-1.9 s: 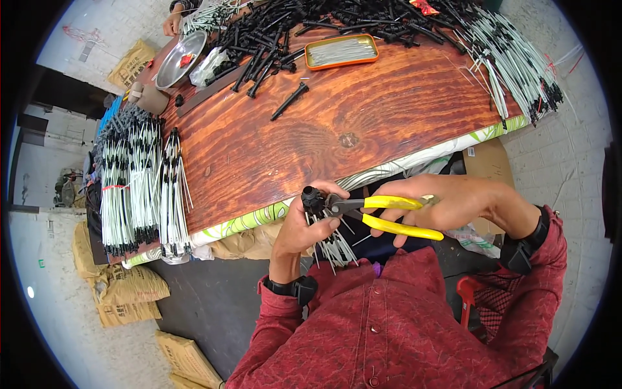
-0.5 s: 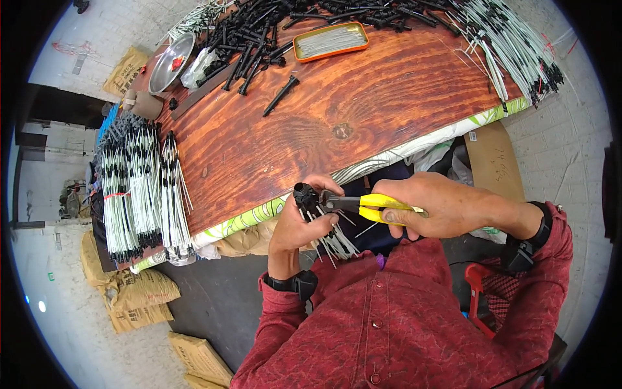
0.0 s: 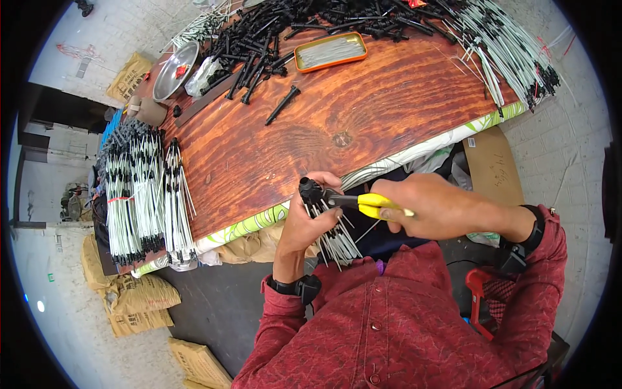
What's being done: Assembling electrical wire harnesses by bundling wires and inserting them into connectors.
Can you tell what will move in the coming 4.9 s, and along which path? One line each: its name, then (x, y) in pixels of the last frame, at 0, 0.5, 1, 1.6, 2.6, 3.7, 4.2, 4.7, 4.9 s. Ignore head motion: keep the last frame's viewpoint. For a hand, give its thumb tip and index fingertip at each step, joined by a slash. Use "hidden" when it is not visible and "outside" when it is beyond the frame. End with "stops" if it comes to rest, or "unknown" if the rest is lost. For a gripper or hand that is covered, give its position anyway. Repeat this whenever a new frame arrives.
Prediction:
yellow-handled cutting pliers: (370, 204) (381, 195) (389, 194) (377, 196) (364, 192) (384, 137) (385, 112) stops
bundle of white ribs with black connector: (327, 224) (332, 226) (335, 225) (333, 222) (323, 222) (335, 229) (323, 231) (319, 240) (291, 249)
left hand: (341, 211)/(332, 183) (348, 221)/(343, 191) (350, 219)/(346, 190) (348, 208)/(346, 187) (335, 208)/(329, 182) (347, 210)/(343, 191) (333, 213)/(324, 190) (332, 236)/(320, 217) (290, 248)/(274, 234)
right hand: (386, 213)/(383, 205) (399, 206)/(396, 202) (407, 205)/(404, 200) (394, 206)/(390, 195) (377, 207)/(373, 202) (393, 157)/(389, 144) (392, 124)/(389, 100) (374, 189)/(364, 185) (390, 194)/(380, 190)

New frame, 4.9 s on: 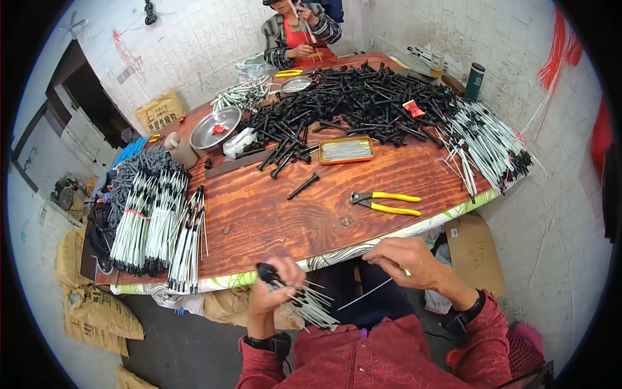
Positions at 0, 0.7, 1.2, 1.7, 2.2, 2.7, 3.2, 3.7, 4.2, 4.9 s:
bundle of white ribs with black connector: (296, 295) (282, 296) (297, 299) (316, 305) (312, 313) (337, 306) (336, 297) (325, 283) stops
left hand: (296, 293)/(284, 281) (225, 273)/(217, 264) (241, 276)/(233, 267) (284, 276)/(279, 264) (244, 280)/(245, 278) (315, 288)/(334, 286) (289, 294)/(287, 282) (313, 285)/(312, 269) (318, 287)/(318, 271) (320, 287)/(320, 269)
right hand: (379, 260)/(372, 256) (451, 242)/(444, 236) (439, 260)/(426, 230) (338, 321)/(326, 286) (341, 309)/(335, 276) (348, 314)/(339, 301) (343, 301)/(336, 290) (331, 294)/(326, 279) (331, 298)/(324, 280) (335, 293)/(328, 276)

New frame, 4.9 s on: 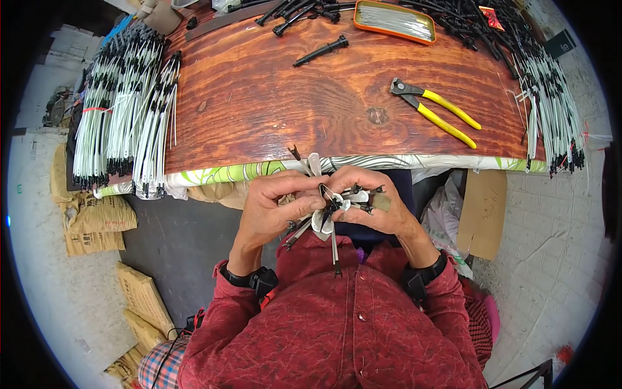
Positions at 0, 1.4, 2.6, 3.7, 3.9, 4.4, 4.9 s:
bundle of white ribs with black connector: (328, 204) (328, 219) (333, 216) (326, 219) (323, 215) (327, 213) (331, 218)
left hand: (320, 207)/(324, 180) (326, 230)/(328, 178) (330, 221)/(332, 180) (319, 212)/(310, 216) (308, 200)/(301, 211) (320, 204)/(315, 200) (327, 225)/(327, 212)
right hand: (337, 220)/(333, 192) (344, 230)/(330, 207) (346, 234)/(345, 213) (329, 225)/(332, 208) (323, 221)/(330, 203) (332, 220)/(335, 202) (340, 228)/(342, 209)

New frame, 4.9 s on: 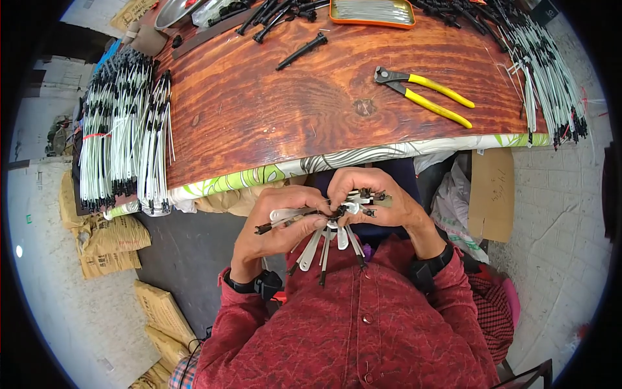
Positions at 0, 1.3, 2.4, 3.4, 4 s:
bundle of white ribs with black connector: (330, 217) (336, 226) (342, 218) (346, 214) (350, 212)
left hand: (327, 224)/(326, 212) (333, 235)/(331, 224) (338, 222)/(335, 213) (295, 230)/(310, 200) outside
right hand: (340, 226)/(341, 207) (346, 233)/(345, 214) (342, 224)/(349, 210) (348, 220)/(354, 209) (353, 219)/(360, 208)

